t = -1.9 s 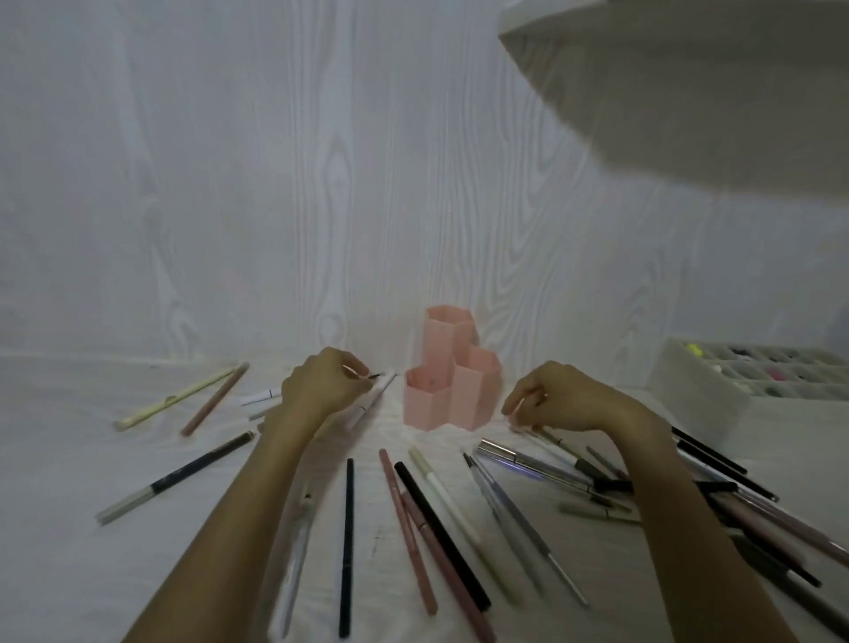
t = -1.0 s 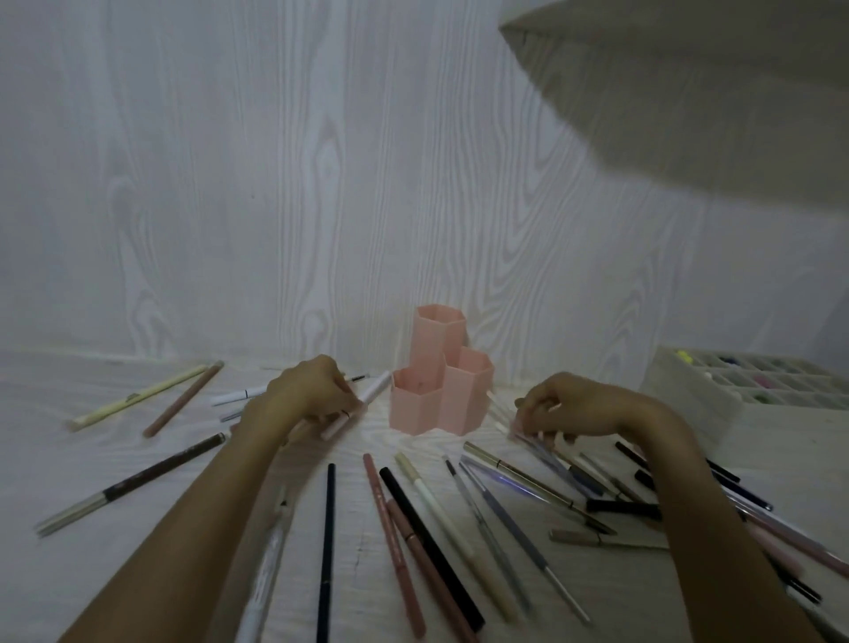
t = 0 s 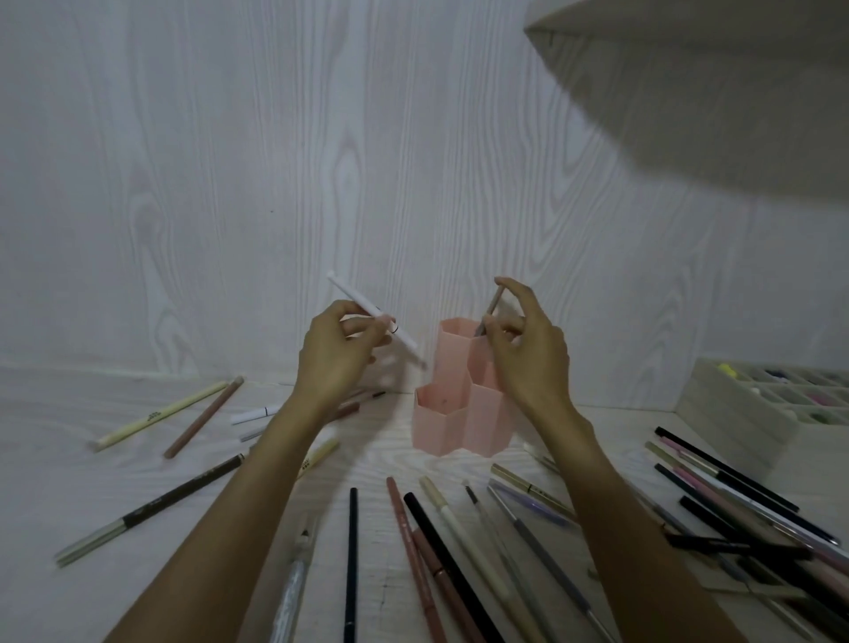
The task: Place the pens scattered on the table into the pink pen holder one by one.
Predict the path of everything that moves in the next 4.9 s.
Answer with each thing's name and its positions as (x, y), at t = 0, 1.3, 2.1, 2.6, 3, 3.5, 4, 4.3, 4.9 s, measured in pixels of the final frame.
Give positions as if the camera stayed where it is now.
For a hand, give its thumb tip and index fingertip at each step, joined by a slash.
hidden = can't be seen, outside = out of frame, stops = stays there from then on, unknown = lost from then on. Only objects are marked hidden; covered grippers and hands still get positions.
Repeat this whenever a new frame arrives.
white pen: (378, 320) (461, 296) (449, 326) stops
gray and rose pen: (488, 312) (495, 327) (495, 327) (495, 327) (495, 327) hidden hidden hidden hidden
tan metallic pen: hidden (607, 484) (608, 463) (597, 280) (520, 291) (482, 322) (494, 325) stops
brownish pink pencil: (325, 420) (325, 420) (325, 420) (325, 420) (346, 425) (340, 392) (472, 263) (483, 316) hidden
left hand: (390, 313)/(379, 313) (467, 290)/(460, 285) (379, 339)/(385, 341) (359, 407)/(344, 403) (368, 405)/(344, 407) (361, 374)/(342, 375) (461, 229)/(446, 204) (470, 279)/(460, 251) (460, 334)/(467, 328)
right hand: (491, 315)/(499, 273) (564, 430)/(556, 423) (556, 424)/(565, 428) (629, 246)/(660, 214) (545, 272)/(567, 240) (501, 326)/(488, 303) (530, 323)/(507, 311) (550, 356)/(530, 353) (545, 446)/(537, 441)

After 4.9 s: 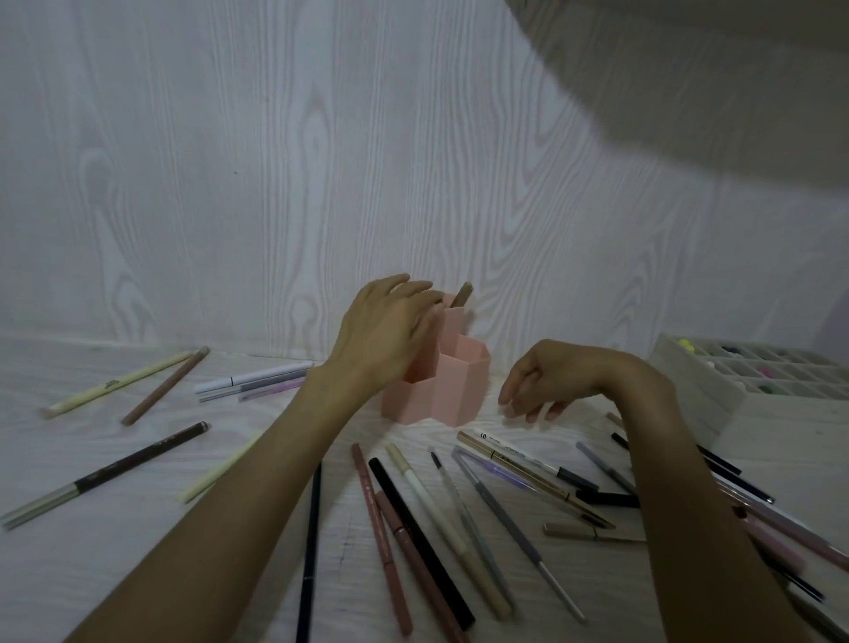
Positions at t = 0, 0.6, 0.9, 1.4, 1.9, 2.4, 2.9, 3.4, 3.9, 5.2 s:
white pen with dark gray cap: (536, 461) (536, 461) (544, 420) (499, 242) (456, 294) (448, 298) (441, 301) hidden hidden hidden
pink brush with black tip: (273, 390) (273, 390) (273, 390) (315, 367) (314, 373) (309, 287) (408, 227) (445, 286) stops
gold pen: (535, 480) (535, 480) (535, 480) (535, 480) (535, 480) (535, 480) (535, 480) (535, 480) (535, 480) (528, 444)
left hand: (429, 304)/(437, 300) (289, 348)/(298, 347) (317, 375)/(323, 371) (305, 365)/(314, 352) (308, 369)/(310, 364) (326, 286)/(314, 282) (423, 225)/(407, 224) (435, 294)/(427, 296) (392, 281)/(392, 267) (296, 376)/(294, 375)
right hand: (509, 414)/(502, 410) (491, 444)/(500, 441) (511, 380)/(520, 389) (533, 221)/(557, 194) (465, 280)/(476, 269) (469, 317)/(447, 299) (531, 298)/(505, 298) (509, 363)/(495, 365) (510, 412)/(501, 415) (492, 406)/(493, 406)

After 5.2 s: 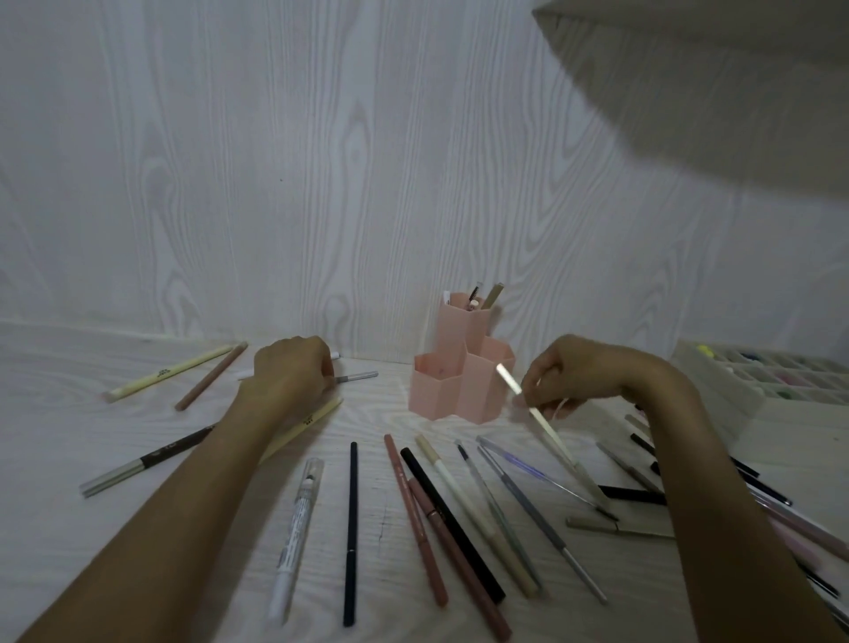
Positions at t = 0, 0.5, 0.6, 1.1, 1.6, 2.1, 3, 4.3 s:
gold pen: (553, 437) (549, 229) (527, 243) (485, 297) (480, 296) (480, 296) hidden hidden
slim gray pen: (338, 381) (342, 374) (344, 374) (342, 310) (441, 223) (467, 279) (464, 295) (464, 295)
purple-handled brush: (545, 477) (545, 477) (545, 477) (545, 477) (545, 477) (545, 477) (545, 477) (525, 225)
left hand: (329, 371)/(327, 370) (330, 364)/(335, 359) (331, 366)/(339, 358) (342, 307)/(340, 300) (442, 212)/(434, 207) (467, 283)/(459, 287) (276, 357)/(282, 356) (311, 377)/(322, 371)
right hand: (517, 403)/(517, 403) (576, 212)/(605, 197) (549, 227)/(585, 196) (498, 287)/(492, 276) (539, 286)/(517, 282) (511, 434)/(512, 390) (509, 447)/(505, 438) (559, 190)/(587, 145)

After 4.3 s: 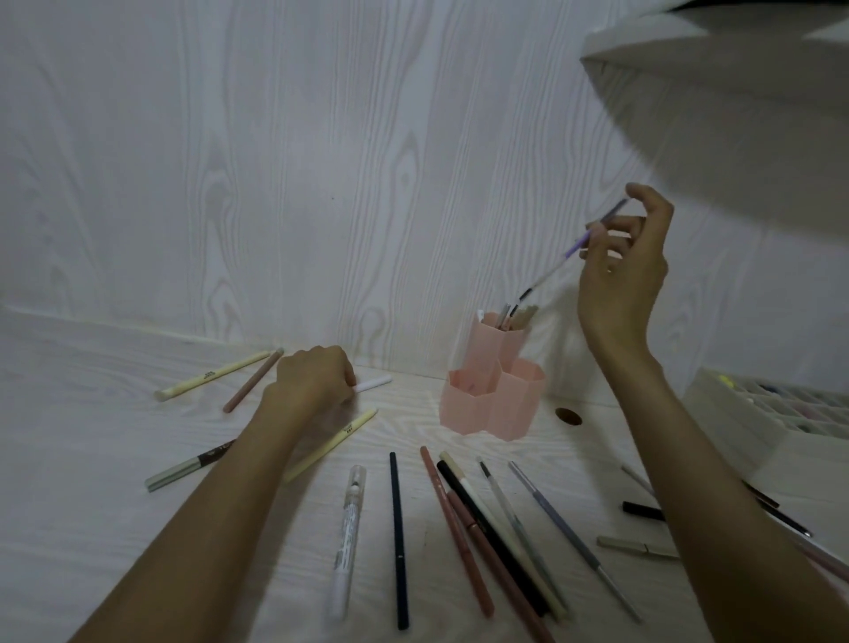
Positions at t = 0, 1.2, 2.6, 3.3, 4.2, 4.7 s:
white pen with thin dark band: (356, 388) (438, 293) (652, 334) hidden hidden hidden
long silver-gray brush: (573, 541) (573, 541) (579, 527) (583, 447) (527, 302) (517, 316)
pale yellow pen: (330, 445) (330, 445) (330, 445) (330, 445) (325, 430) (325, 425)
left hand: (348, 386)/(356, 380) (380, 302)/(369, 297) (513, 296)/(519, 295) (377, 419)/(350, 403) (357, 420)/(345, 404) (356, 409)/(346, 398)
right hand: (604, 225)/(632, 185) (563, 371)/(554, 363) (541, 478)/(530, 454) (561, 391)/(542, 363) (541, 272)/(549, 257) (531, 309)/(531, 277)

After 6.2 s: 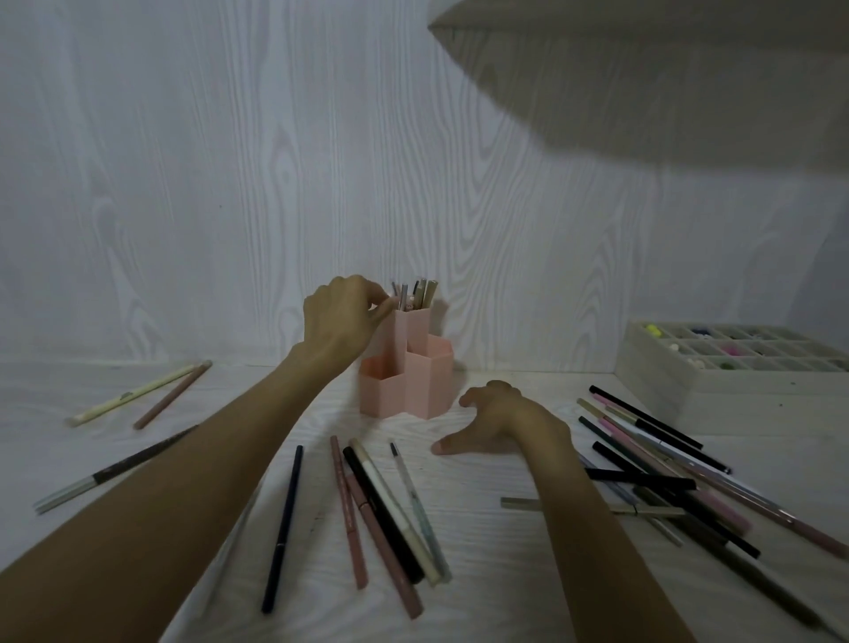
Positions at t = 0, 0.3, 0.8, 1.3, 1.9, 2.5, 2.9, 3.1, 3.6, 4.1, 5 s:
clear-handled thin brush: (421, 510) (421, 510) (421, 510) (430, 501) (461, 309) (392, 257) (394, 288) (396, 289) (402, 293) hidden hidden
thin black pen: (284, 529) (284, 529) (284, 529) (284, 529) (290, 526) (326, 502) (319, 498) (329, 497) (296, 471) (332, 247) (399, 297)
white marker with clear cap: (235, 544) (235, 544) (235, 544) (270, 476) (229, 505) stops
left hand: (393, 289)/(384, 295) (383, 299)/(380, 291) (270, 452)/(233, 468) (302, 419)/(279, 407) (317, 445)/(304, 424) (326, 437)/(305, 412) (306, 425)/(300, 407) (321, 431)/(301, 410) (306, 396)/(301, 393) (302, 208)/(284, 199) (386, 292)/(379, 266)
right hand: (432, 447)/(462, 398) (432, 447)/(461, 399) (433, 431)/(459, 431) (401, 461)/(414, 475) (468, 278)/(490, 216) (404, 237)/(411, 191) (398, 288)/(397, 276) (394, 282)/(392, 249) (424, 441)/(419, 443) (425, 468)/(431, 424) (441, 461)/(444, 414)

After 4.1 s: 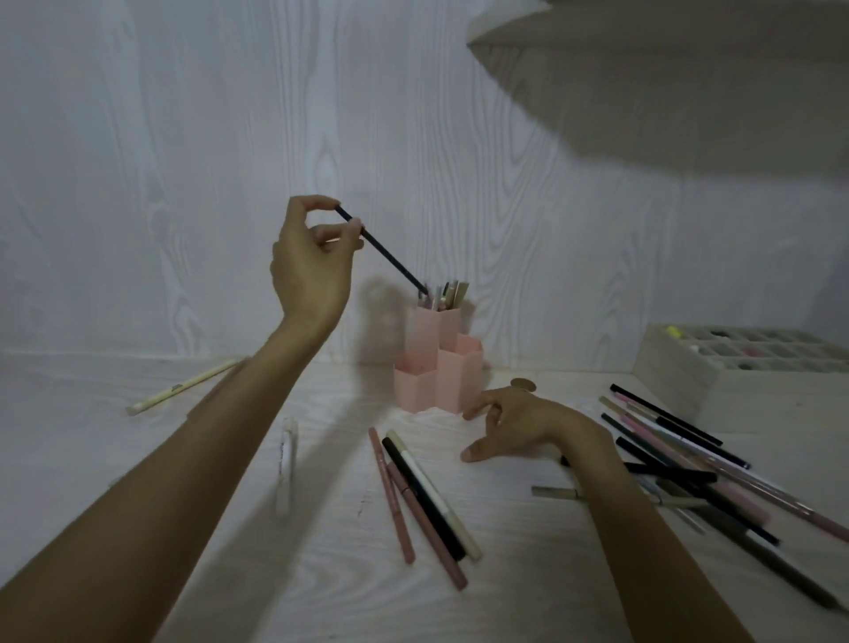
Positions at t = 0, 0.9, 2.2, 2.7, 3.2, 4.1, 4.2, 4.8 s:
thin black pen: (382, 251) (434, 297) stops
thick cream pen: (434, 495) (434, 495) (454, 415) (453, 222) (445, 280) (443, 291) stops
white marker with clear cap: (287, 468) (287, 468) (322, 454) (320, 453) (320, 455) (399, 321) (402, 339) (411, 346)
left hand: (354, 215)/(338, 206) (423, 292)/(416, 267) (349, 421)/(326, 416) (349, 422)/(343, 413) (347, 415)/(340, 410) (393, 289)/(375, 279) (401, 304)/(385, 295) (401, 339)/(375, 314)
right hand: (460, 457)/(462, 417) (473, 452)/(473, 408) (441, 374)/(437, 376) (470, 182)/(501, 168) (436, 264)/(451, 267) (400, 459)/(416, 446) stops

